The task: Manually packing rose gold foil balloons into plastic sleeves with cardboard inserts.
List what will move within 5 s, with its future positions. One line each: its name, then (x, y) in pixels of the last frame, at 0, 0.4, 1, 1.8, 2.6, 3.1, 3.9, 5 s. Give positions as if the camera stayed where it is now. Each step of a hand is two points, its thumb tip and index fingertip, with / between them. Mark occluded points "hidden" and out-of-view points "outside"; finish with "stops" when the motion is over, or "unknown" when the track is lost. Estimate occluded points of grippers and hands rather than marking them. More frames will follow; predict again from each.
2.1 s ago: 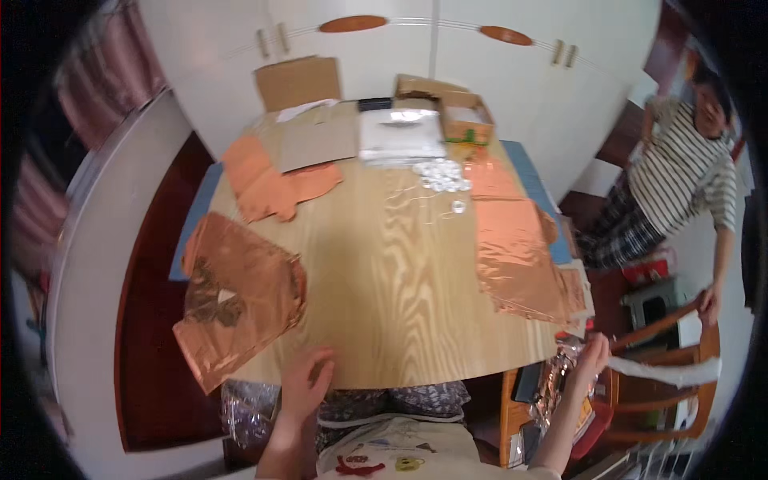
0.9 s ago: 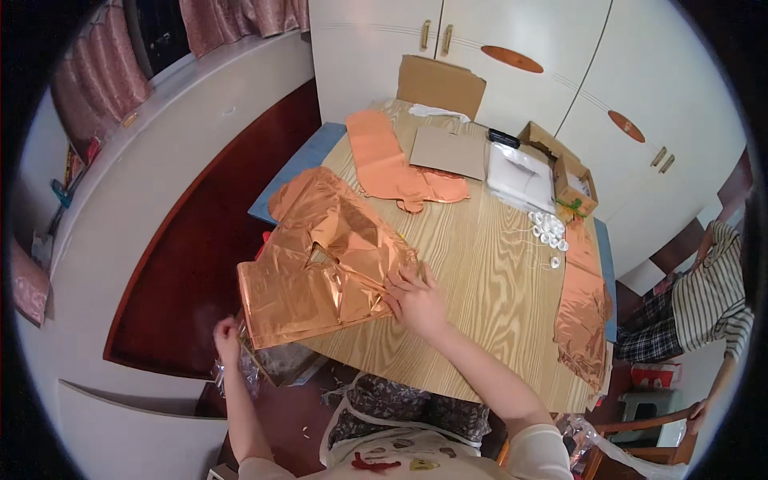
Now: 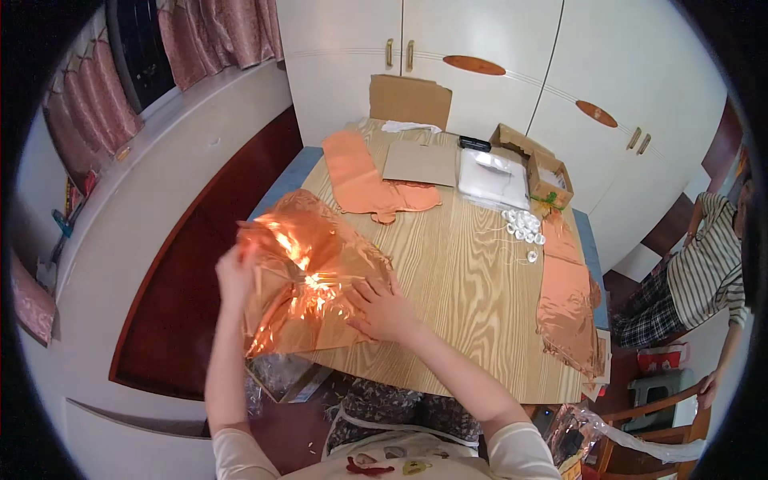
rose gold letter A foil balloon: (300, 274) (133, 266) (335, 286) (452, 326) (454, 319) (462, 312) stops
left hand: (252, 245)/(250, 253) (92, 279)/(91, 278) (405, 339)/(393, 326) (240, 367)/(226, 351) (332, 286)/(319, 256) (189, 163)/(174, 147) (422, 368)/(428, 333) (441, 358)/(451, 321)
right hand: (349, 320)/(350, 286) (346, 309)/(348, 277) (402, 298)/(396, 293) (479, 268)/(483, 254) (433, 343)/(443, 306) (459, 325)/(473, 292) (479, 251)/(477, 244) (550, 319)/(554, 306)

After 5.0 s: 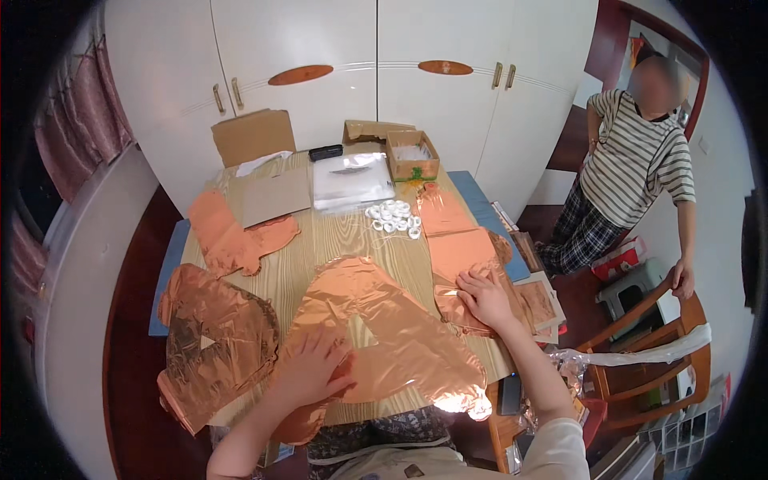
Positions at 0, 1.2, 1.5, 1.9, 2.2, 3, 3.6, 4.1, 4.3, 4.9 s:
rose gold letter foil balloon with red valve: (462, 258) (462, 258) (469, 263) (468, 264) (466, 260) (513, 191) (515, 315) (503, 364) (501, 359) (379, 333)
left hand: (353, 383)/(347, 344) (429, 313)/(432, 285) (431, 315)/(435, 288) (432, 317)/(437, 294) (437, 319)/(440, 303) unknown
right hand: (461, 295)/(461, 280) (462, 326)/(456, 305) (466, 311)/(463, 307) (464, 312)/(471, 312) (469, 303)/(474, 308) (581, 185)/(578, 191) (478, 358)/(470, 349) (414, 411)/(407, 403) (418, 415)/(408, 407) (362, 417)/(358, 410)

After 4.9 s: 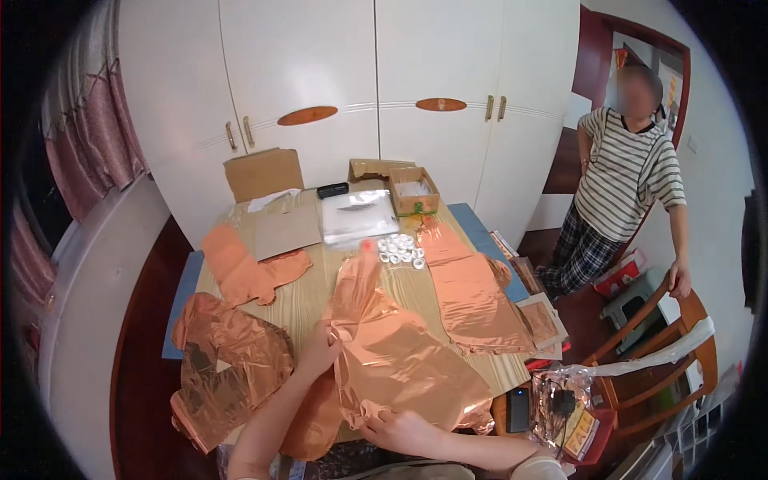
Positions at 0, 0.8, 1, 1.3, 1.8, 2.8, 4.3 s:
left hand: (339, 339)/(333, 325) (363, 357)/(352, 325) (361, 357)/(352, 324) (365, 369)/(355, 334) (367, 365)/(358, 332) (367, 362)/(356, 329) unknown
right hand: (376, 433)/(372, 426) (406, 362)/(403, 341) (407, 353)/(405, 330) (409, 352)/(409, 326) (405, 347)/(404, 323) (400, 354)/(403, 324) outside

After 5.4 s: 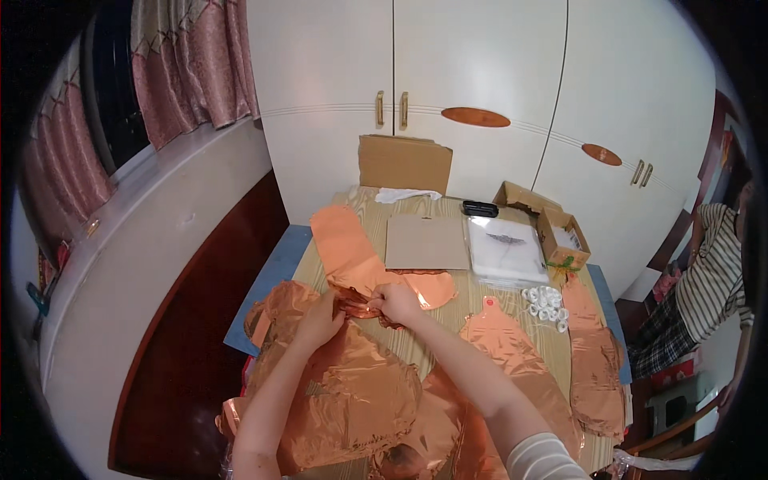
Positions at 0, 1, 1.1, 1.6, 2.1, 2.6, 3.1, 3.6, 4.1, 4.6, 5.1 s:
rose gold letter L foil balloon: (360, 266) (359, 268) (360, 268) (362, 267) (420, 195) (589, 305) (504, 422) (545, 435) (516, 436) (518, 438) (520, 445)
left hand: (343, 312)/(340, 299) (340, 305)/(338, 291) (340, 303)/(339, 291) (360, 294)/(352, 286) (374, 288)/(359, 259) (407, 293)/(428, 313) (449, 380)/(451, 374) (479, 388)/(479, 381) (470, 390)/(471, 369) (465, 398)/(464, 360) (492, 431)/(495, 390)
right hand: (368, 300)/(375, 300) (366, 300)/(369, 300) (365, 301)/(369, 300) (369, 280)/(375, 278) (458, 185)/(459, 180) (563, 340)/(560, 318) (497, 472)/(493, 460) outside (534, 415)/(534, 398) stops

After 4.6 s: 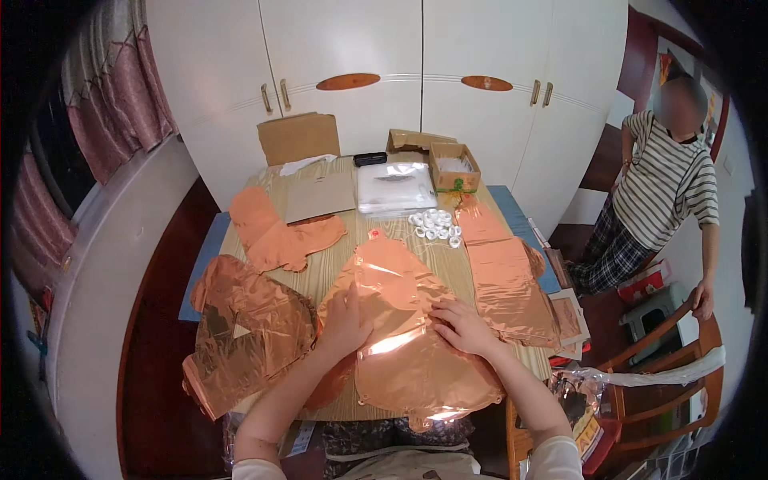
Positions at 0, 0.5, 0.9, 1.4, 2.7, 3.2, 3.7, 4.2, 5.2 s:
rose gold letter foil balloon with red valve: hidden hidden hidden (424, 303) (397, 308) (399, 304) (409, 313) stops
left hand: (367, 320)/(356, 285) (400, 349)/(394, 309) (400, 351)/(394, 310) (400, 353)/(395, 310) (402, 353)/(389, 319) (399, 334)/(390, 304) (408, 314)/(412, 294) (412, 320)/(415, 291) (414, 342)/(422, 295)
right hand: (438, 327)/(435, 314) (437, 327)/(434, 314) (437, 327)/(434, 314) (437, 306)/(442, 292) (419, 327)/(413, 298) unknown

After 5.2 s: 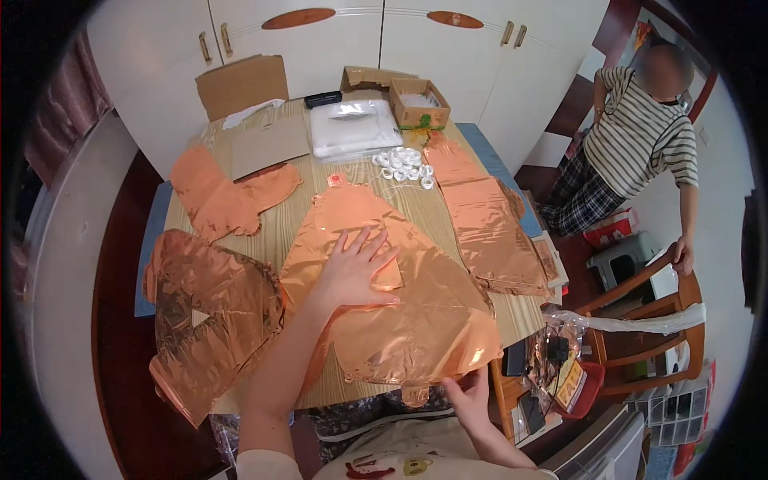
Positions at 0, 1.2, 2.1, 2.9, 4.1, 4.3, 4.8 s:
left hand: (394, 300)/(396, 245) (395, 304)/(395, 246) (397, 303)/(398, 248) (392, 319)/(400, 252) stops
right hand: (449, 371)/(459, 358) (444, 379)/(453, 358) (443, 368)/(440, 369) (432, 382)/(442, 373) (422, 358)/(424, 324) (419, 360)/(419, 326) (421, 365)/(416, 329)

